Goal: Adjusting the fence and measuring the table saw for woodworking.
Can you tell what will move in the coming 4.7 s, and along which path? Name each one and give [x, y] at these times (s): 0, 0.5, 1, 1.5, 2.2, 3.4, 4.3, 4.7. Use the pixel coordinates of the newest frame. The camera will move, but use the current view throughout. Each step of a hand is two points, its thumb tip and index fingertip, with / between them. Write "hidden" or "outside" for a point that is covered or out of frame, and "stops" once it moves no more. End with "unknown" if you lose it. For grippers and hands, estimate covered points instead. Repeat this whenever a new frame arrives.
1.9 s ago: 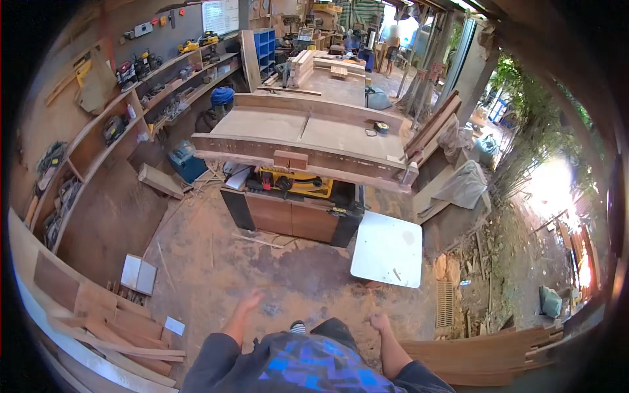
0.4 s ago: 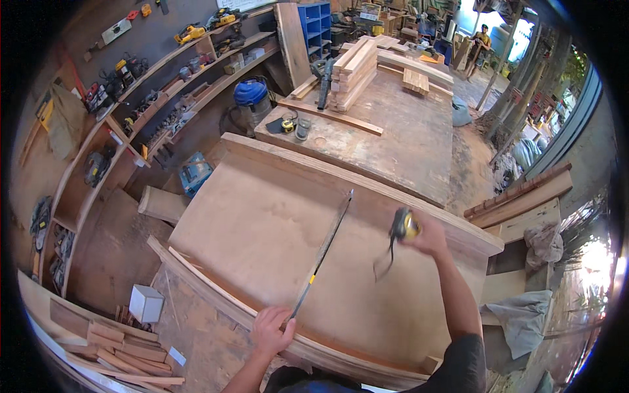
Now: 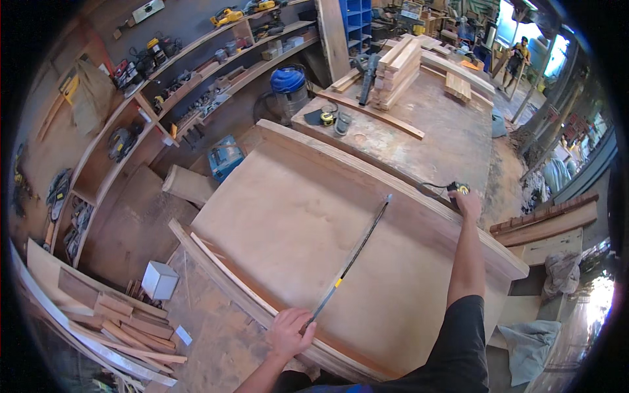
yellow and black tape measure: [459, 191] [447, 148] [448, 121] stops
wooden crosscut sled: [344, 257] [344, 257] [344, 257] [329, 285] [261, 364] outside [142, 391] [104, 363]
left hand: [312, 322]/[310, 316] [309, 324]/[305, 319] [313, 333]/[314, 324] [265, 331]/[259, 296] outside/[199, 376] outside outside outside
right hand: [451, 194]/[467, 193] [440, 155]/[446, 156] [338, 316]/[343, 302] [350, 383]/[383, 373] outside outside outside unknown

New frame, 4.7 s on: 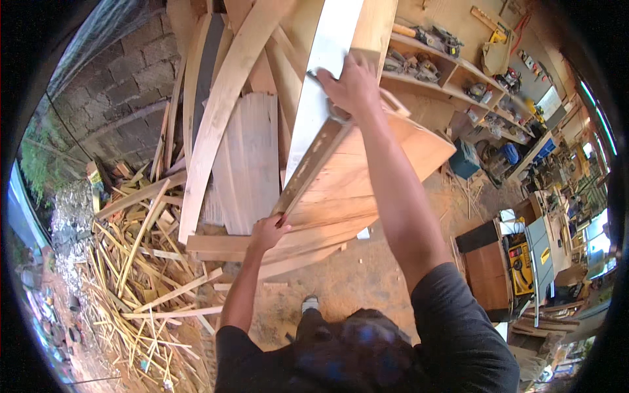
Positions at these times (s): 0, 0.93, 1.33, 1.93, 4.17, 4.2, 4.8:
wooden crosscut sled: [354, 177] [290, 170] [290, 170] [290, 170] hidden hidden hidden
left hand: [288, 227]/[279, 223] [281, 159]/[273, 157] [382, 303]/[379, 300] [427, 288]/[416, 289] [548, 277]/[550, 274] stops
right hand: [280, 82]/[299, 90] outside [396, 359]/[391, 360] [431, 353]/[426, 354] [536, 300]/[536, 303] [534, 301]/[534, 304] [523, 300]/[524, 302]

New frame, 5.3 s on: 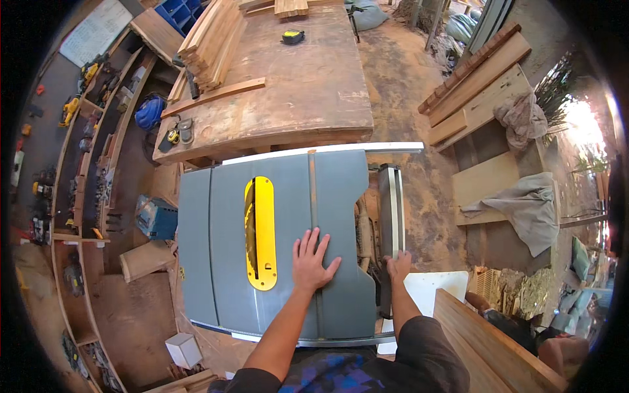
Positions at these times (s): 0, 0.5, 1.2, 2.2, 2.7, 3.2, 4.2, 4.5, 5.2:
metal table saw rip fence: [392, 231] [449, 229] [448, 243] [410, 245] [405, 267] [385, 272] [399, 266] [397, 261] [399, 247]
right hand: [387, 257]/[399, 251] [441, 241]/[447, 242] [451, 267]/[455, 259] [406, 277]/[416, 258] [394, 277]/[402, 259] [373, 280]/[382, 262] [377, 279]/[395, 253] [377, 279]/[395, 248] [404, 247]/[411, 229]

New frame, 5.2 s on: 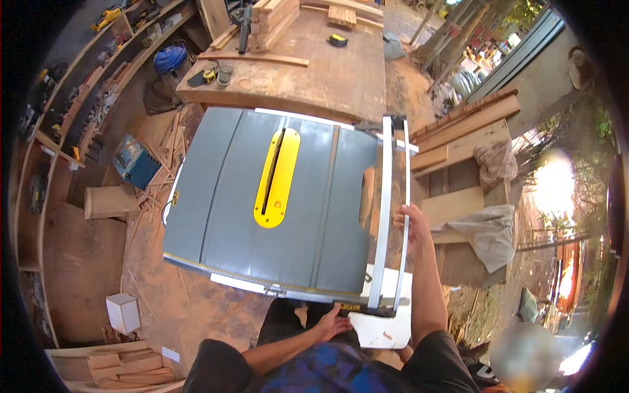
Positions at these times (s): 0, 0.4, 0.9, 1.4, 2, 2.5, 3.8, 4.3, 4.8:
left hand: [337, 303]/[348, 312] [336, 311]/[351, 325] [343, 304]/[354, 306] [342, 301]/[356, 302] [336, 304]/[346, 306] [333, 307]/[341, 311] [324, 316]/[325, 323] [339, 322]/[338, 328] [347, 314]/[349, 316]
right hand: [403, 209]/[405, 203] [397, 214]/[395, 193] [408, 202]/[399, 187] [408, 194]/[404, 190] [410, 211]/[406, 195] [402, 210]/[403, 191] [402, 218]/[397, 196] [400, 200]/[402, 196] [399, 203]/[402, 197]

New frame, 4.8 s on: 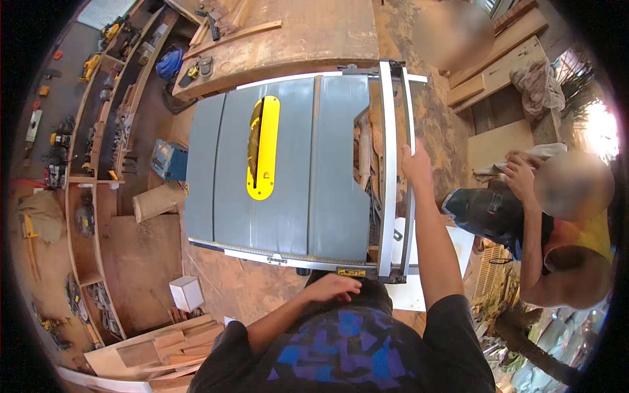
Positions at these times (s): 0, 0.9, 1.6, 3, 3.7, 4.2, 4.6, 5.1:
metal table saw rip fence: [398, 169] [412, 173] [397, 169] [464, 160] [467, 165] [451, 162] [431, 167] [364, 163]
left hand: [350, 280]/[358, 281] [416, 204]/[425, 181] [418, 197]/[424, 194] [487, 190]/[485, 175] [483, 190]/[486, 177] [474, 197]/[476, 191] [435, 206]/[432, 206] [250, 201]/[247, 190]
right hand: [406, 145]/[412, 136] [379, 270]/[374, 264] [372, 281]/[367, 275] [402, 85]/[391, 70] [413, 81]/[413, 70] [455, 164]/[460, 138] [413, 228]/[441, 220] [266, 277]/[271, 265]

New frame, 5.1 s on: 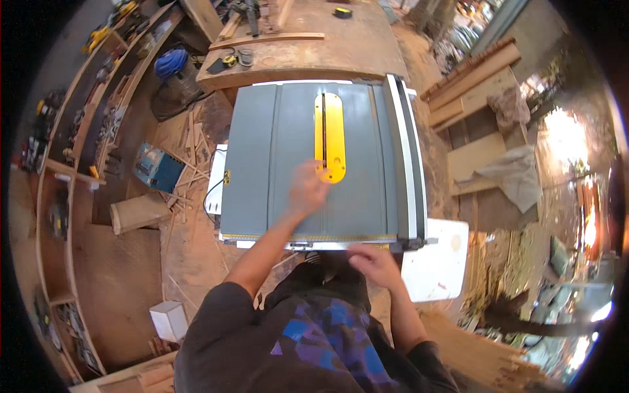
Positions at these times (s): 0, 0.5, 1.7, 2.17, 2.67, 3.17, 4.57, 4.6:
left hand: [327, 183]/[327, 170] [289, 184]/[279, 165] [291, 185]/[279, 165] [289, 185]/[278, 165] [278, 186]/[267, 167] [288, 188]/[277, 167] [327, 186]/[319, 164] [315, 185]/[308, 164]
right hand: [354, 258]/[353, 246] [333, 243]/[339, 239] [317, 249]/[305, 243] [299, 250]/[294, 249] [306, 254]/[304, 252] [301, 251]/[296, 248] [321, 255]/[324, 251] [317, 253]/[320, 249]

